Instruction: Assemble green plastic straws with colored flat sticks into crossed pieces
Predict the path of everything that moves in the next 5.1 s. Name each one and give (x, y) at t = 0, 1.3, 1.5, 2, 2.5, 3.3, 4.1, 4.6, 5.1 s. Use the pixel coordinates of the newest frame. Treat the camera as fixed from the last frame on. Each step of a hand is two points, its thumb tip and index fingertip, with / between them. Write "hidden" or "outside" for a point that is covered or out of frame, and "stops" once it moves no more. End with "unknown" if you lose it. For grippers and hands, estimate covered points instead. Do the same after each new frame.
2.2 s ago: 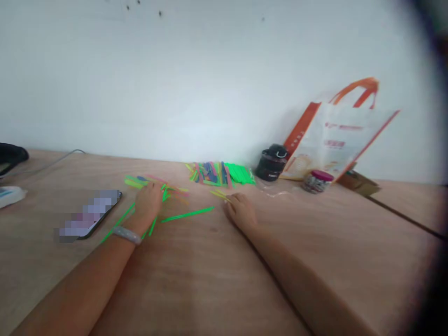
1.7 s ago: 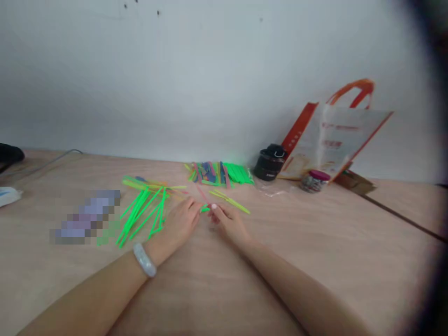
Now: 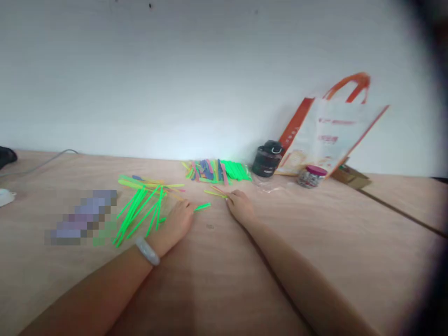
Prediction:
orange flat stick: (172, 193) (210, 208) (207, 210) (207, 210) (230, 192) hidden hidden hidden hidden
green plastic straw: (135, 219) (180, 215) (177, 225) (177, 225) (178, 224) (182, 218) hidden hidden hidden
yellow flat stick: (164, 186) (164, 186) (164, 186) (164, 186) (164, 186) (164, 186) (164, 187) (209, 207) (207, 210)
green plastic straw: (159, 209) (159, 209) (159, 209) (159, 209) (159, 209) (159, 209) (169, 213) (176, 216) (175, 221)
left hand: (191, 212)/(199, 209) (194, 207)/(198, 204) (199, 214)/(202, 216) (201, 212)/(202, 215) (201, 213)/(207, 213) (194, 215)/(204, 208) (160, 192)/(160, 188) (196, 211)/(201, 208) (199, 215)/(201, 217)
right hand: (228, 198)/(226, 197) (212, 201)/(208, 209) (206, 209)/(206, 216) (206, 209)/(207, 217) (232, 191)/(229, 190) (228, 197)/(226, 194) (225, 198)/(223, 196) (210, 203)/(207, 212) (204, 210)/(207, 218)

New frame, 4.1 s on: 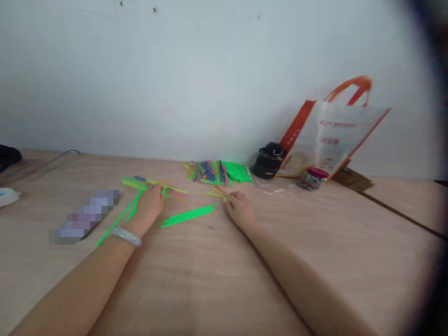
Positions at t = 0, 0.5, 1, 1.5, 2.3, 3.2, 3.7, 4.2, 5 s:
yellow flat stick: (167, 188) (211, 209) (209, 211) (210, 205) (231, 197) hidden hidden hidden hidden
green plastic straw: (172, 214) (179, 217) (178, 222) (178, 226) (183, 218) hidden hidden hidden hidden
pink flat stick: hidden (172, 193) (172, 193) (172, 193) (172, 193) (180, 188) (208, 209) (208, 211) (208, 205)
green plastic straw: hidden (149, 216) (149, 216) (149, 216) (149, 216) (168, 221) (178, 224) stops
left hand: (163, 192)/(162, 188) (198, 212)/(203, 209) (201, 216)/(203, 218) (202, 214)/(201, 218) (195, 215)/(201, 212) (174, 195)/(177, 192) (200, 216)/(204, 214) (201, 216)/(202, 218) (201, 211)/(202, 220)
right hand: (227, 200)/(225, 197) (212, 204)/(209, 213) (206, 211)/(209, 220) (211, 205)/(212, 213) (232, 199)/(229, 197) (222, 200)/(219, 200) (208, 209)/(208, 216) (206, 211)/(209, 220) (213, 202)/(212, 209)

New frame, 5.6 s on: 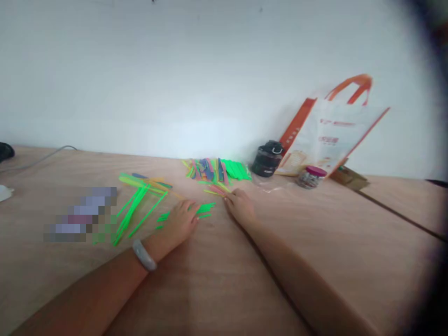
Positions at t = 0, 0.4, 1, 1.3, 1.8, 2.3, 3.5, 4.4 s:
orange flat stick: (170, 191) (170, 191) (191, 191) (211, 209) (207, 210) (225, 188) hidden hidden
green plastic straw: (148, 215) (148, 215) (166, 204) (179, 217) (175, 221) (175, 215) hidden hidden
green plastic straw: hidden hidden hidden hidden hidden hidden (130, 215) (142, 203)
yellow flat stick: hidden hidden hidden (149, 188) (149, 188) (149, 188) (149, 188) (168, 197)
left hand: (198, 216)/(202, 207) (190, 208)/(194, 204) (182, 197)/(186, 193) (200, 212)/(205, 210) (200, 214)/(200, 217) (195, 206)/(195, 215) (188, 206)/(190, 202) (167, 189)/(167, 187)
right hand: (227, 197)/(224, 197) (227, 197)/(225, 195) (218, 197)/(214, 203) (208, 204)/(208, 215) (205, 209)/(207, 217) (223, 193)/(220, 200) (221, 199)/(219, 198) (211, 204)/(209, 208)

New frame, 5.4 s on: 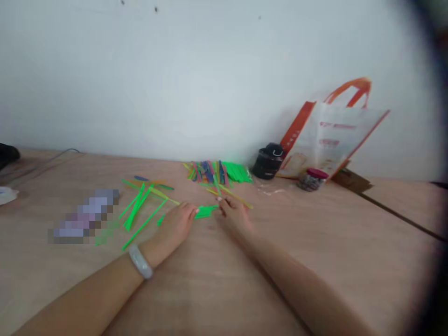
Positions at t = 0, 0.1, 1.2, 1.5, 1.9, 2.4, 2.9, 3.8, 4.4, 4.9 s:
yellow flat stick: (167, 197) (167, 197) (167, 198) (169, 197) (205, 208) (207, 214) (206, 214) (227, 196) hidden hidden
green plastic straw: (145, 224) (145, 224) hidden hidden (175, 227) (176, 227) (173, 228) (181, 221) hidden hidden
green plastic straw: (118, 218) (118, 218) (118, 218) (118, 218) (118, 218) (118, 218) (118, 218) (118, 218) (118, 218) (144, 220)
left hand: (198, 213)/(198, 215) (198, 214)/(200, 215) (162, 198)/(159, 198) (164, 198)/(162, 201) (197, 215)/(199, 214) (200, 220)/(201, 218) (201, 217)/(199, 221) (199, 221)/(204, 210) (168, 195)/(167, 192) (140, 192)/(141, 194)
right hand: (218, 199)/(216, 206) (221, 197)/(218, 200) (219, 204)/(216, 203) (218, 205)/(214, 204) (207, 208)/(202, 212) (204, 212)/(205, 219) (203, 212)/(206, 220) (228, 198)/(226, 198) stops

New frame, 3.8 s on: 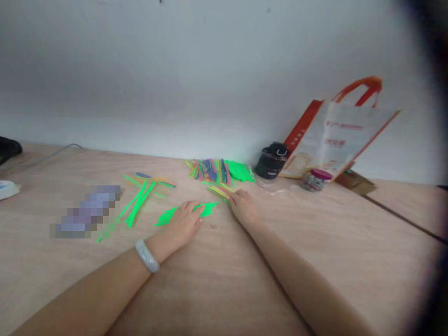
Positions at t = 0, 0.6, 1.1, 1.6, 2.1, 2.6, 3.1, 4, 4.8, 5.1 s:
green flat stick: (145, 187) (145, 187) (147, 188) (207, 210) (207, 211) (209, 208) (208, 205) (229, 195) hidden hidden
green plastic straw: (120, 215) (120, 215) (146, 217) (175, 219) (174, 220) (176, 221) (175, 224) (182, 216) hidden hidden
orange flat stick: hidden hidden hidden (143, 179) (143, 179) (143, 179) (143, 179) (143, 179) (143, 179) (152, 183)
blue stick and green straw cross: (144, 182) (144, 182) (144, 182) (144, 182) (144, 182) (144, 182) (144, 182) (144, 182) (144, 182) (158, 184)
left hand: (201, 218)/(206, 208) (170, 192)/(169, 189) (142, 188)/(143, 191) (200, 214)/(204, 213) (200, 215)/(201, 217) (202, 212)/(203, 214) (202, 210)/(202, 218) (197, 217)/(200, 206) (150, 192)/(150, 185) (157, 194)/(158, 187)
right hand: (231, 196)/(228, 196) (230, 197)/(228, 196) (230, 198)/(227, 198) (207, 207)/(207, 217) (205, 211)/(208, 221) (206, 208)/(210, 217) (205, 207)/(207, 215) (231, 196)/(228, 194) stops

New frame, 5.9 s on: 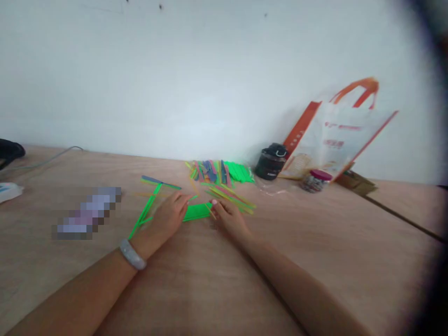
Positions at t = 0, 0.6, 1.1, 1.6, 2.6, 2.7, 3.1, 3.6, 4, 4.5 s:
orange flat stick: (199, 195) (205, 213) (206, 210) (213, 198) (231, 196) hidden hidden hidden hidden hidden
green plastic straw: (169, 210) (173, 225) (175, 226) (173, 226) (181, 218) hidden hidden hidden hidden hidden
orange flat stick: (153, 195) (153, 195) (153, 195) (153, 195) (153, 195) (153, 195) (168, 195) (187, 195) (206, 213) (204, 216)
green plastic straw: (140, 222) (140, 222) (140, 222) (140, 222) (140, 222) (140, 222) (149, 217) (160, 211) (176, 224) (171, 226)
left hand: (187, 202)/(193, 197) (200, 217)/(201, 219) (200, 214)/(201, 217) (196, 210)/(196, 221) (197, 217)/(199, 210) (188, 208)/(189, 203) (148, 194)/(149, 196) (179, 199)/(182, 196) (200, 217)/(201, 214) (200, 216)/(198, 219)
right hand: (214, 201)/(211, 210) (202, 214)/(201, 219) (204, 209)/(203, 216) (217, 198)/(213, 205) (233, 197)/(230, 196) (232, 198)/(229, 196) (232, 197)/(230, 196) (219, 200)/(214, 202) (205, 209)/(207, 220) (202, 213)/(202, 221)

